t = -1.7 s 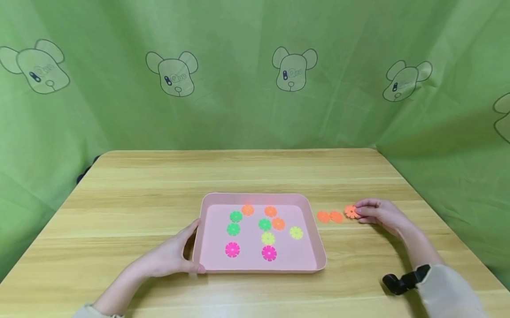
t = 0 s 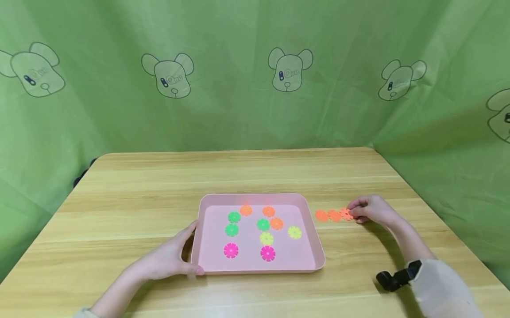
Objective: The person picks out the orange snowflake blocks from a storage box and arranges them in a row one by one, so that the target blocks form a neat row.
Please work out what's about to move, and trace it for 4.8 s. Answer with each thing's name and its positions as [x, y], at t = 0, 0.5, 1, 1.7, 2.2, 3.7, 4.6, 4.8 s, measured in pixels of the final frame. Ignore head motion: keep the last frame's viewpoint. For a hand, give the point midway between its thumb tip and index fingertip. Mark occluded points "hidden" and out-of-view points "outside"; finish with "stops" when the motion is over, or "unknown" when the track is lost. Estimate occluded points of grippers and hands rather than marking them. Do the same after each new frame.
right hand: [358, 210] [359, 211] [359, 211] [358, 194] [331, 183] [268, 192] [265, 204] [263, 207]

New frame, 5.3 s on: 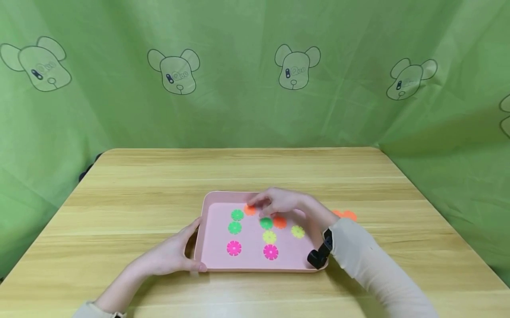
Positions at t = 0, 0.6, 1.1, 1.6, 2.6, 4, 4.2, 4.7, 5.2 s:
orange snowflake block: [250, 210] [253, 217] [252, 220] [254, 220] [257, 208] [323, 201] [337, 203] [362, 208] [369, 213]
right hand: [266, 210] [264, 216] [265, 220] [265, 218] [270, 205] [336, 198] [349, 200] [375, 206] [382, 210]

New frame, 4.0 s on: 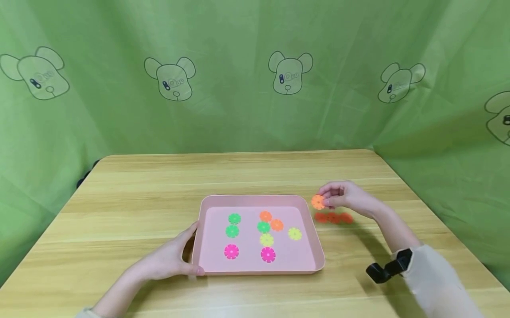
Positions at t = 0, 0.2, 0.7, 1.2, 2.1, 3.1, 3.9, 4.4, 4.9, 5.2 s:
orange snowflake block: [318, 202] [332, 204] [357, 208] [364, 214] [361, 216] stops
right hand: [331, 199] [344, 201] [370, 206] [377, 210] [373, 212] [372, 214] [374, 211] [365, 193] [334, 183] [318, 182]

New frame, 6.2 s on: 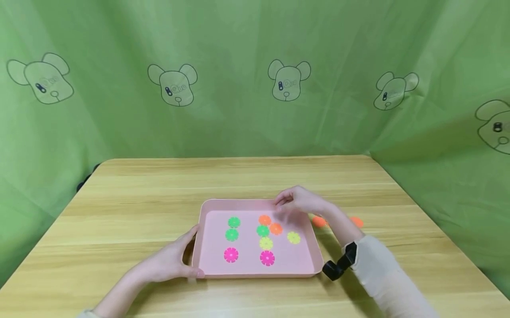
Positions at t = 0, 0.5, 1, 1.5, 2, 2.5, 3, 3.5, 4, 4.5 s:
orange snowflake block: [276, 229] [276, 229] [275, 228] [276, 229] [276, 228] [276, 226] [275, 220] [285, 210] [307, 207] [334, 205]
right hand: [287, 206] [286, 219] [286, 224] [288, 228] [289, 228] [288, 224] [288, 217] [297, 209] [319, 205] [347, 206]

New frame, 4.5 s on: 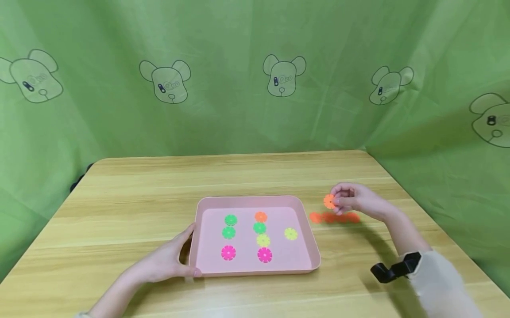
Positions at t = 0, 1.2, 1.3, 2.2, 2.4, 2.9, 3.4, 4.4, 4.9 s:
orange snowflake block: [331, 201] [368, 210] [368, 210] [366, 214] stops
right hand: [343, 202] [379, 207] [378, 207] [377, 210] [377, 211] [376, 212] [377, 210] [350, 184] [315, 178]

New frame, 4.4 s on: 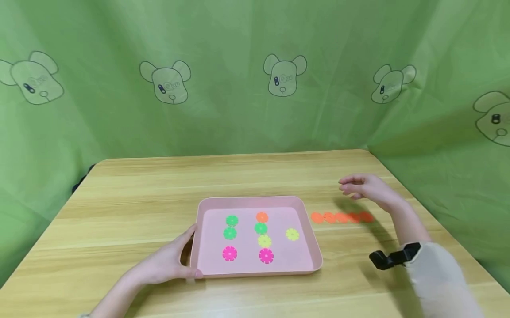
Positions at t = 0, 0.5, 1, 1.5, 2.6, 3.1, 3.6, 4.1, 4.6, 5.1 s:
orange snowflake block: [262, 217] [262, 217] [262, 217] [262, 217] [262, 219] [264, 223] [266, 224] [263, 222] [262, 214] [276, 204]
right hand: [351, 184] [316, 178] [286, 185] [274, 205] [275, 217] [276, 221] [277, 220] [276, 218] [275, 211] [290, 200]

